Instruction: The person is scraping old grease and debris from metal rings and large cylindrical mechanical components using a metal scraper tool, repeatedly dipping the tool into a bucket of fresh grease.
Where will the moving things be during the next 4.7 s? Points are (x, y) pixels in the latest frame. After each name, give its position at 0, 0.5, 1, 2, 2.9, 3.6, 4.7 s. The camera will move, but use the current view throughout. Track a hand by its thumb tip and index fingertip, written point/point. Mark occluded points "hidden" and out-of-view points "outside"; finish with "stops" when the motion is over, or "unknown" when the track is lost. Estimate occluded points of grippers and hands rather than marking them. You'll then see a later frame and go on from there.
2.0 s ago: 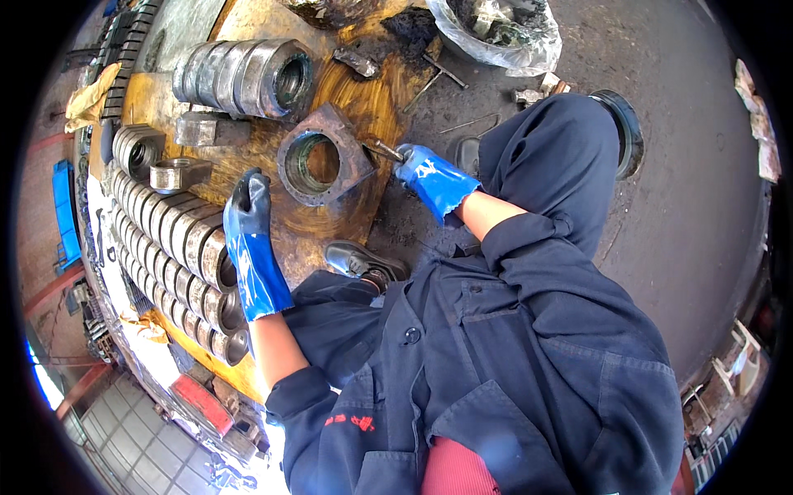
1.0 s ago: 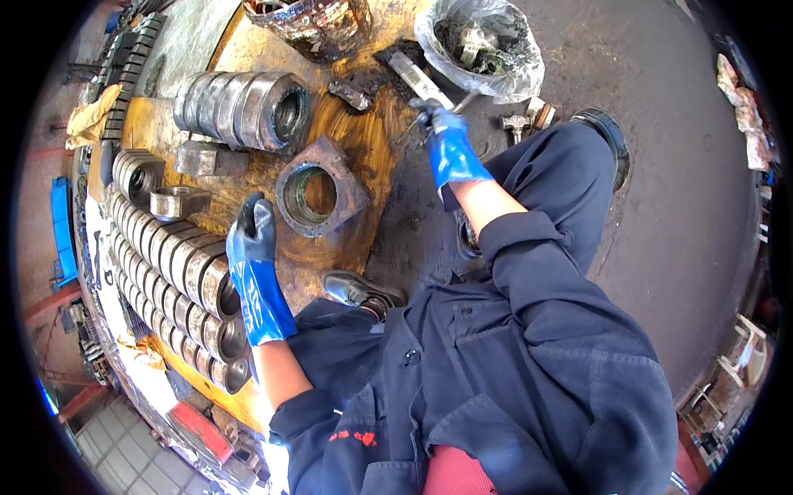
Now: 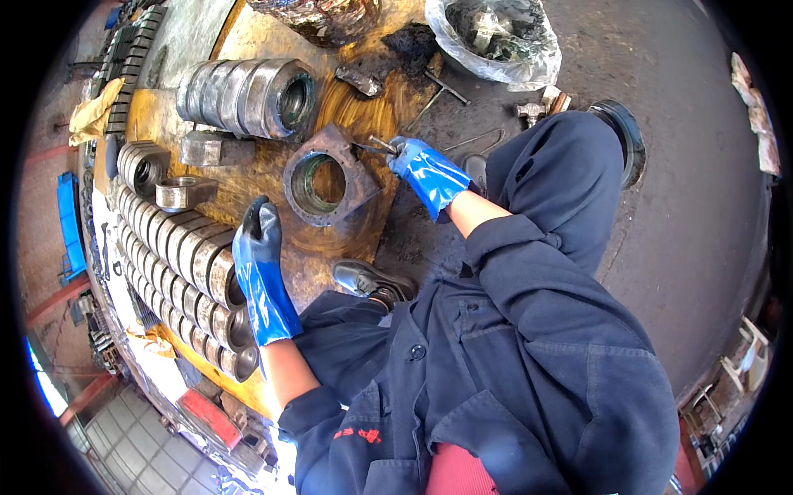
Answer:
flat metal scraper with a short metal rod: (377, 148) (372, 159) (389, 99) (385, 150) (372, 136) (392, 149) (370, 210)
left hand: (266, 210)/(260, 203) (270, 207)/(264, 199) (267, 212)/(259, 205) (201, 210)/(208, 201) (214, 236)/(213, 231) (213, 232)/(210, 224) (173, 254)/(183, 254)
right hand: (388, 158)/(389, 154) (382, 168)/(381, 163) (414, 105)/(409, 106) (404, 137)/(407, 141) (373, 121)/(382, 133) (399, 149)/(404, 147) (389, 230)/(385, 219)

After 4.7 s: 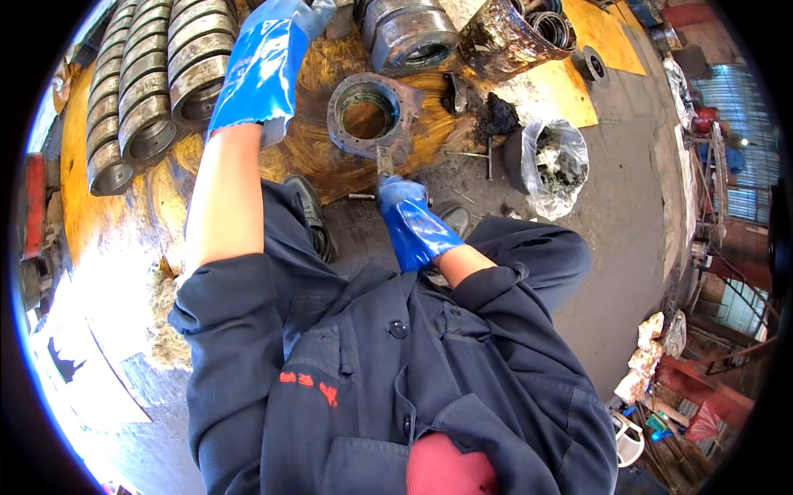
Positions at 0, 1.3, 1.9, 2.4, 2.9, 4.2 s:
flat metal scraper with a short metal rod: (385, 170) hidden (385, 166) (398, 169) (402, 172) (399, 150)
left hand: outside/(306, 6) (322, 7)/(310, 9) (303, 4)/(284, 7) stops
right hand: (384, 197)/(385, 187) (394, 184)/(395, 177) (396, 186)/(392, 178) (404, 184)/(403, 175) (409, 197)/(408, 192) (411, 181)/(409, 169)

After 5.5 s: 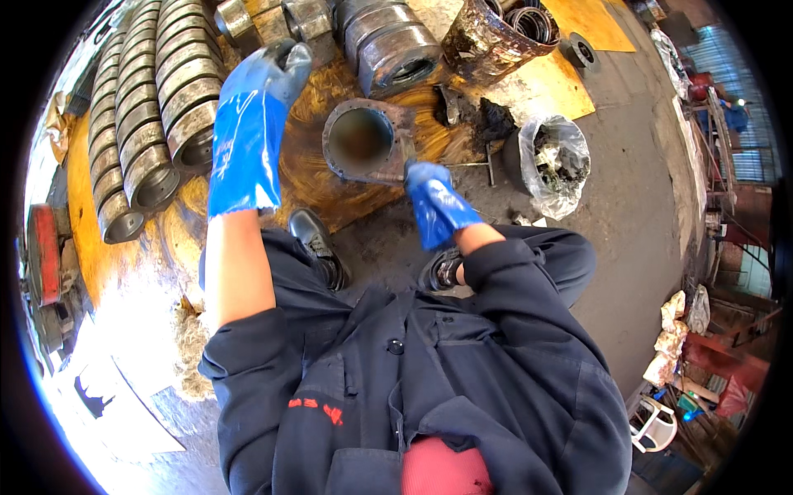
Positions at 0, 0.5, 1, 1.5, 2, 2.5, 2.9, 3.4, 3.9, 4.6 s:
flat metal scraper with a short metal rod: (408, 153) (409, 156) (419, 135) (407, 152) (412, 122) (409, 148) (417, 153) (401, 184) (349, 155) (348, 168)
right hand: (412, 178)/(413, 175) (412, 170)/(414, 166) (424, 155)/(424, 150) (415, 168)/(414, 163) (414, 143)/(415, 142) (417, 159)/(421, 162) (425, 169)/(424, 164) (429, 197)/(407, 184) (365, 171)/(359, 163) (369, 174)/(362, 169)

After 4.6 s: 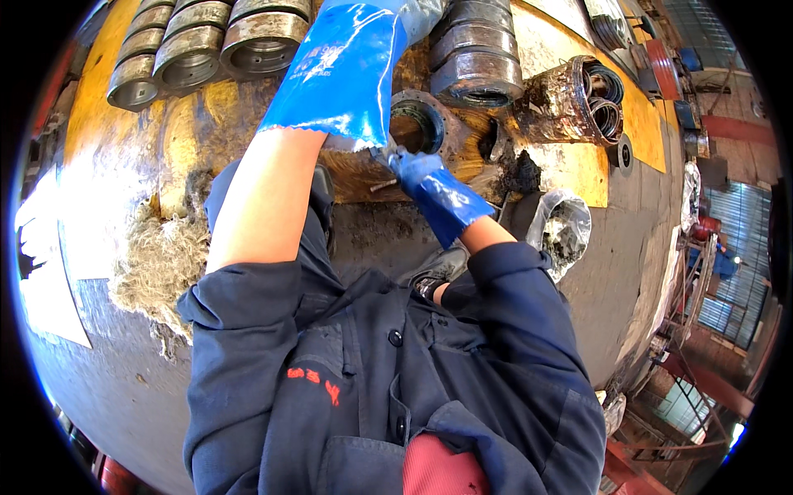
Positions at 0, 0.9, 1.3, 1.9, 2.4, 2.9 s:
flat metal scraper with a short metal rod: (389, 151) (409, 106) (400, 121) (400, 113) (418, 112) (599, 214)
left hand: outside/(415, 2) outside outside (439, 4)/outside (442, 8)/outside (455, 18)/(442, 8)
right hand: (406, 168)/(400, 159) (408, 121)/(408, 121) (385, 139)/(388, 136) (392, 132)/(397, 129) (405, 129)/(411, 127) (602, 234)/(602, 231)

